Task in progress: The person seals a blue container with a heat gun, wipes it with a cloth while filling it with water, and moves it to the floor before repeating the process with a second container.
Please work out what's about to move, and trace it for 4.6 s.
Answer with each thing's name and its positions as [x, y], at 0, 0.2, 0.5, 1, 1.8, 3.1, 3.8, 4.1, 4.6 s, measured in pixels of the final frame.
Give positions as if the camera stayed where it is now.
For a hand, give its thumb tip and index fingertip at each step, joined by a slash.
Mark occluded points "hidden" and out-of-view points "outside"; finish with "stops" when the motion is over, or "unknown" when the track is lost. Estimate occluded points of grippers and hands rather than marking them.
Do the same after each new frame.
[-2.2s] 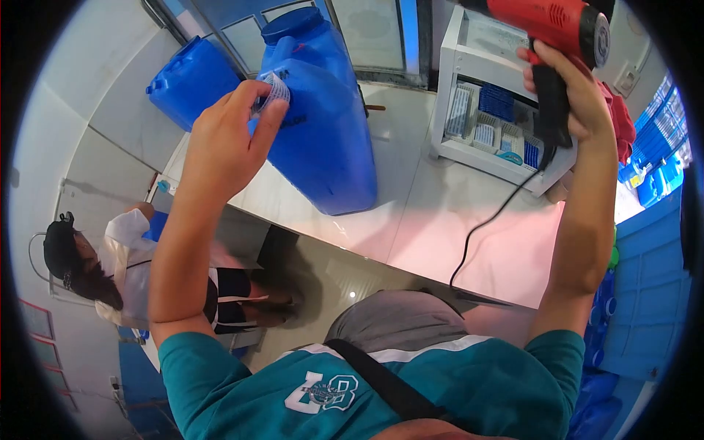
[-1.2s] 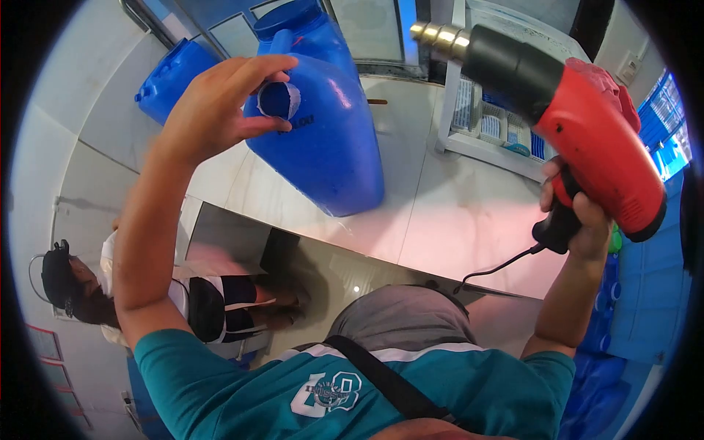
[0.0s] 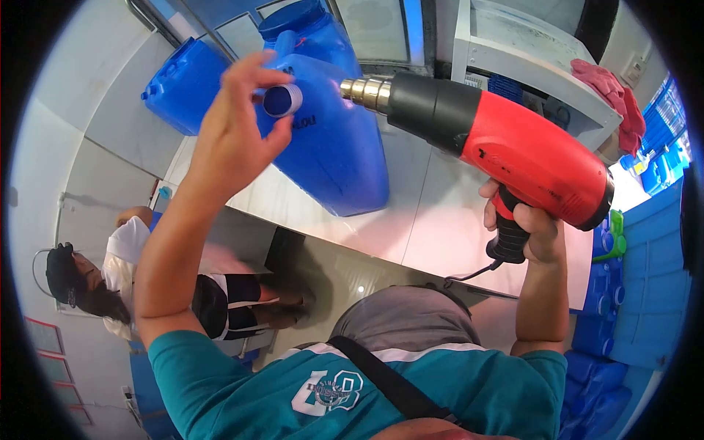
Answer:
red and black heat gun: [512, 148] [501, 142] [496, 133] [554, 25] [549, 45] stops
large blue water container with spigot: [327, 121] [327, 121] [327, 121] [331, 118] [293, 131] [298, 122] [270, 89] [265, 89] [306, 93]
round blue screw lid: [293, 19] [293, 19] [293, 19] [301, 16] [246, 84] [472, 176] [475, 206] [510, 166] [483, 197]
printed plastic cap shrink seal: [283, 100] [281, 101] [278, 103] [271, 103] hidden [397, 176] [345, 130] [330, 120] [235, 11]
left hand: [287, 123]/[267, 49] [290, 116]/[251, 51] [301, 119]/[256, 56] [294, 49]/[290, 59] [234, 49]/[239, 56] [424, 173]/[425, 156] [387, 140]/[391, 130] [385, 140]/[386, 129] [300, 56]/[298, 36]
right hand: [521, 212]/[496, 174] [514, 205]/[488, 166] [513, 199]/[484, 154] [551, 44]/[553, 46] [505, 125]/[506, 100] [467, 174]/[482, 152] [466, 232]/[483, 182] [492, 192]/[518, 149] [478, 219]/[494, 177]

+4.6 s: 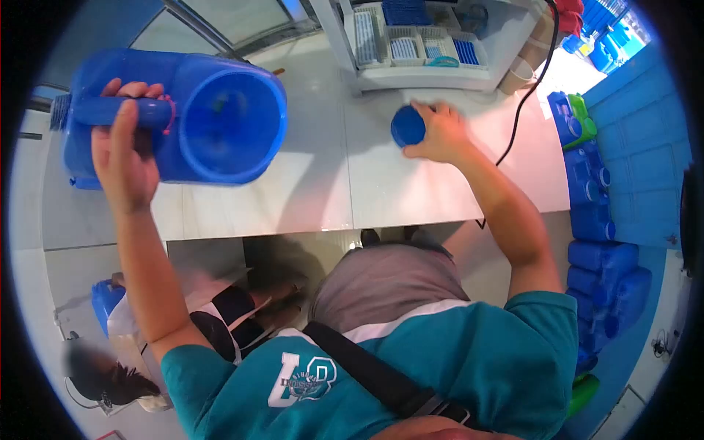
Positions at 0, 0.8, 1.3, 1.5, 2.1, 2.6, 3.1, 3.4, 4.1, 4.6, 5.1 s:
large blue water container with spigot: [171, 119] [203, 129] [203, 129] [203, 129] [203, 129] [192, 107] [196, 110] [196, 110] [196, 110] [197, 110] [198, 117]
round blue screw lid: [410, 126] [376, 128] [393, 142] [408, 129] [364, 133] stops
translucent round lid liner: hidden [378, 129] [382, 153] [380, 166] [380, 170] [380, 170] [380, 170] [376, 167] [365, 133] stops
orange valve lever: [277, 71] [277, 71] [277, 71] [277, 71] [277, 71] [243, 77] [251, 69] stops
left hand: [128, 105]/[126, 82] [380, 181]/[358, 104] [407, 181]/[373, 121] [376, 184]/[361, 169] [233, 176]/[147, 222] [215, 145]/[160, 155] [282, 141]/[289, 143] [281, 140]/[283, 143] [279, 142]/[285, 144] [126, 152]/[107, 108] [126, 145]/[87, 137]
right hand: [412, 153]/[416, 101] [418, 109]/[358, 104] [413, 132]/[375, 126] [399, 138]/[416, 105] [335, 132]/[340, 89] [244, 43]/[235, 48] [374, 172]/[387, 124] [374, 192]/[376, 143] [380, 99]/[390, 68] [400, 47]/[403, 37] [394, 66]/[396, 48]

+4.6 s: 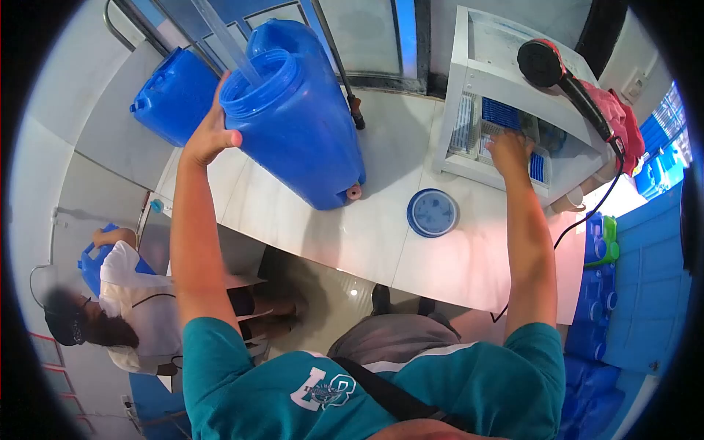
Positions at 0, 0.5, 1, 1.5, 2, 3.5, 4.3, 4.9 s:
red and black heat gun: [553, 69] [553, 69] [553, 69] [553, 69] [553, 69] [562, 77] [526, 177] [437, 200]
printed plastic spigot shrink seal: hidden [501, 167] [425, 214] [458, 251] [456, 231] [362, 211] [363, 203] [363, 203]
left hand: [237, 135]/[222, 73] [243, 129]/[199, 92] [415, 202]/[424, 200] [417, 231]/[440, 235] [427, 216]/[429, 207] [348, 203]/[345, 205] [366, 200]/[344, 196] unknown
right hand: [489, 147]/[494, 137] [489, 173]/[496, 157] [433, 217]/[441, 197] [445, 238]/[441, 240] [446, 216]/[446, 213] [565, 97]/[587, 104] [518, 243]/[511, 204] [439, 236]/[437, 226]

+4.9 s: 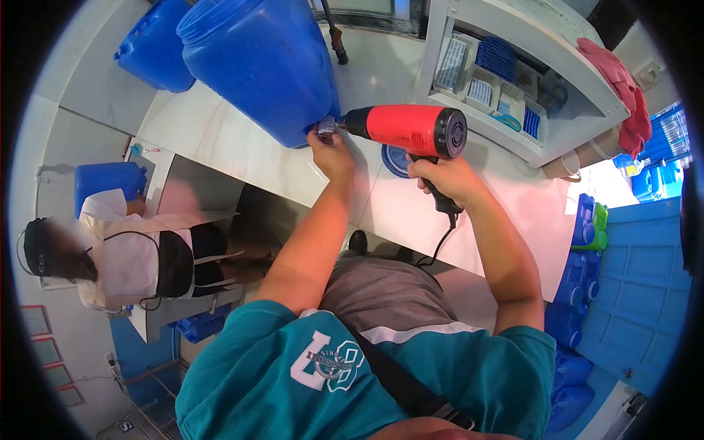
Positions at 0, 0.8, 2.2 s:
red and black heat gun: [412, 132] [430, 137] outside
large blue water container with spigot: [264, 66] [264, 66] [265, 51]
printed plastic spigot shrink seal: [329, 129] [329, 129] [313, 124]
right hand: [410, 170]/[410, 160] [428, 170]/[424, 164] [534, 19]/[548, 11]

